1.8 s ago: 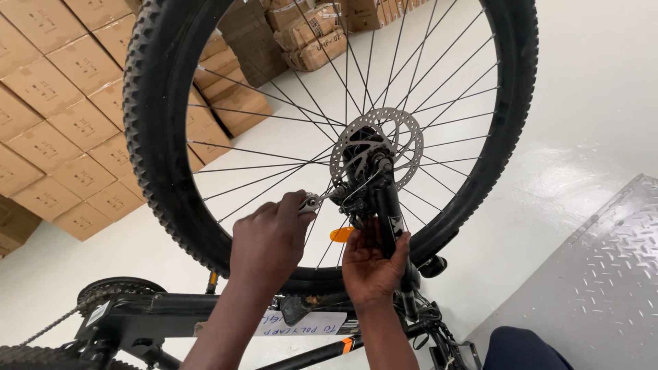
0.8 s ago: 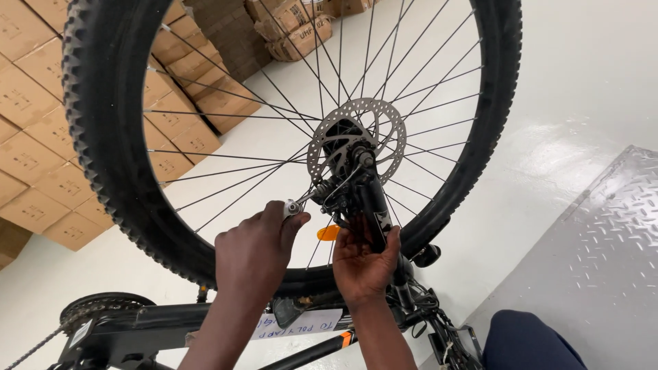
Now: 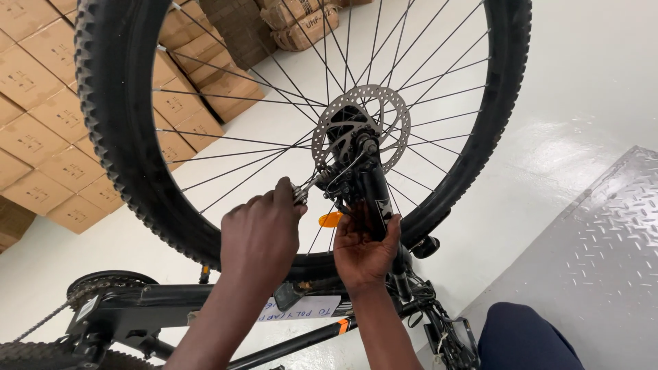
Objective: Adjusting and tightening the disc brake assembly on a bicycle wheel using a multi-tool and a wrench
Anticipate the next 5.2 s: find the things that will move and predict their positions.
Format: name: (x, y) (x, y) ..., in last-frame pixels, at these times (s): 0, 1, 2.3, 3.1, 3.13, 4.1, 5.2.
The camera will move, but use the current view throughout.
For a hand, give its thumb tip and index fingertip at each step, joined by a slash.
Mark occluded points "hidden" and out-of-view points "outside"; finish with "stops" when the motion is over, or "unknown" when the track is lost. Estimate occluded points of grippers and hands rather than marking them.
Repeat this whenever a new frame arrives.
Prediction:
silver folding multi-tool: (298, 194) (279, 216) (296, 196) (301, 193) (302, 194) (301, 187) (294, 197)
left hand: (297, 206)/(284, 190) (299, 182)/(303, 208) (307, 202)/(310, 198) (300, 186)/(287, 200) (299, 184)/(288, 201) (296, 175)/(307, 191) (319, 185)/(317, 184)

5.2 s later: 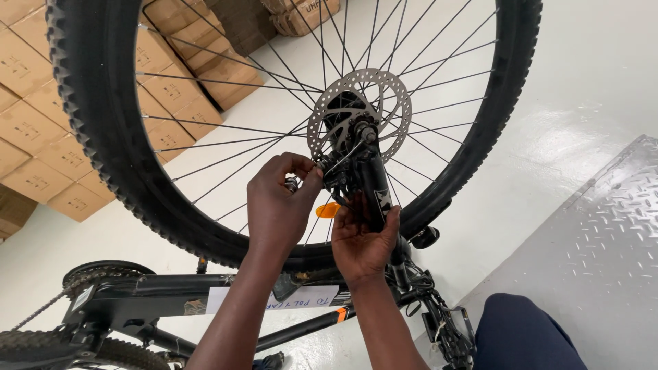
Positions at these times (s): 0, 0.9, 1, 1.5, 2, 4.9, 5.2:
silver folding multi-tool: (291, 185) (323, 213) (326, 216) (327, 220) (328, 222) hidden hidden
black disc brake caliper with cable: (337, 171) (337, 171) (337, 171) (337, 171) (337, 171) (344, 207) (330, 205)
right hand: (398, 206)/(370, 199) (398, 204)/(370, 198) (399, 205)/(370, 199) (401, 206)/(374, 198) (409, 212)/(367, 205) (341, 191)/(345, 194) (338, 189)/(334, 200)

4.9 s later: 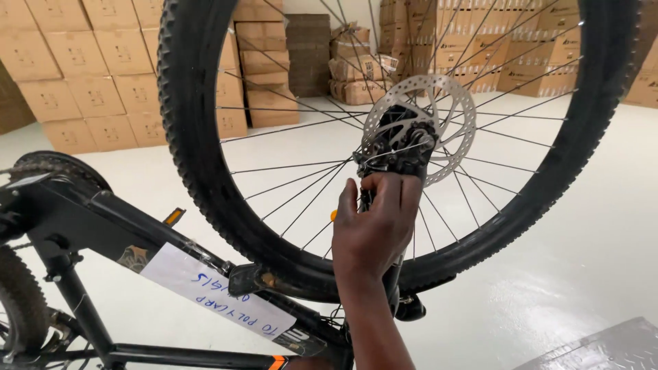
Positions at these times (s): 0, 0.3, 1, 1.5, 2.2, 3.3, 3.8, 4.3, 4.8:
silver folding multi-tool: hidden hidden (304, 216) (279, 230) hidden (292, 232) (293, 230) (308, 229) (316, 228)
black disc brake caliper with cable: (378, 171) (366, 165) (313, 172) (270, 203) (368, 216) (346, 213) (337, 221) (342, 223) (343, 225)
right hand: (359, 188)/(365, 187) (356, 185)/(349, 190) (349, 184)/(343, 169) (278, 226)/(278, 187) (375, 241)/(377, 196) (346, 232)/(351, 186) (341, 238)/(343, 197) (348, 240)/(351, 201) (341, 240)/(350, 208)

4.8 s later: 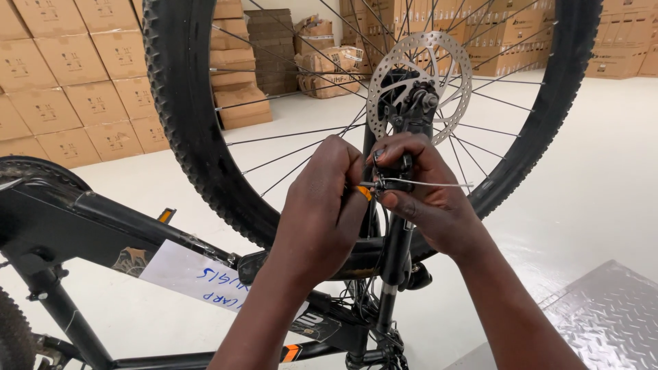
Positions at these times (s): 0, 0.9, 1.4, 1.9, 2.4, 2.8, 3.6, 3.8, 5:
silver folding multi-tool: (355, 189) (312, 239) (321, 246) (333, 249) (331, 216) (332, 215) (394, 219) (346, 209) (372, 241)
black disc brake caliper with cable: (394, 175) (378, 186) (379, 188) (406, 182) (395, 196) (398, 205) (419, 171) (413, 178) (402, 181)
left hand: (356, 190)/(350, 189) (333, 211)/(335, 172) (324, 202)/(332, 169) (355, 217)/(347, 166) (339, 226)/(347, 170) (339, 220)/(345, 175) (372, 210)/(387, 174) (369, 183)/(351, 187) (352, 217)/(373, 200)
right hand: (385, 197)/(386, 165) (355, 201)/(374, 191) (341, 198)/(372, 192) (371, 186)/(380, 177) (355, 208)/(352, 193) (354, 212)/(350, 204) (379, 165)/(379, 164) (367, 186)/(370, 182) (419, 151)/(382, 174)

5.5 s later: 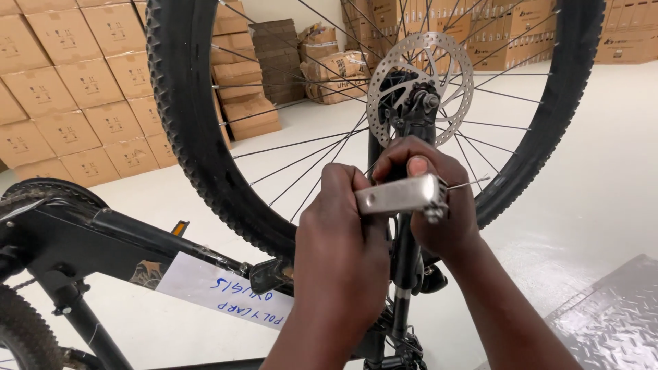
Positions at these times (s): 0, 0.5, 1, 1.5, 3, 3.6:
silver folding multi-tool: (399, 196) (326, 188) (340, 149) (331, 183) (351, 205) (328, 200)
black disc brake caliper with cable: (399, 175) (390, 210) (392, 191) (393, 230) (408, 220) (406, 185)
left hand: (370, 206)/(363, 201) (335, 171)/(357, 209) (380, 174)/(353, 189) (338, 172)/(357, 232) (373, 217)/(367, 189) (364, 199)/(355, 200)
right hand: (417, 170)/(381, 180) (403, 208)/(390, 200) (403, 157)/(383, 175) (397, 227)/(392, 223) (375, 222)/(394, 223) (374, 211)/(383, 174)

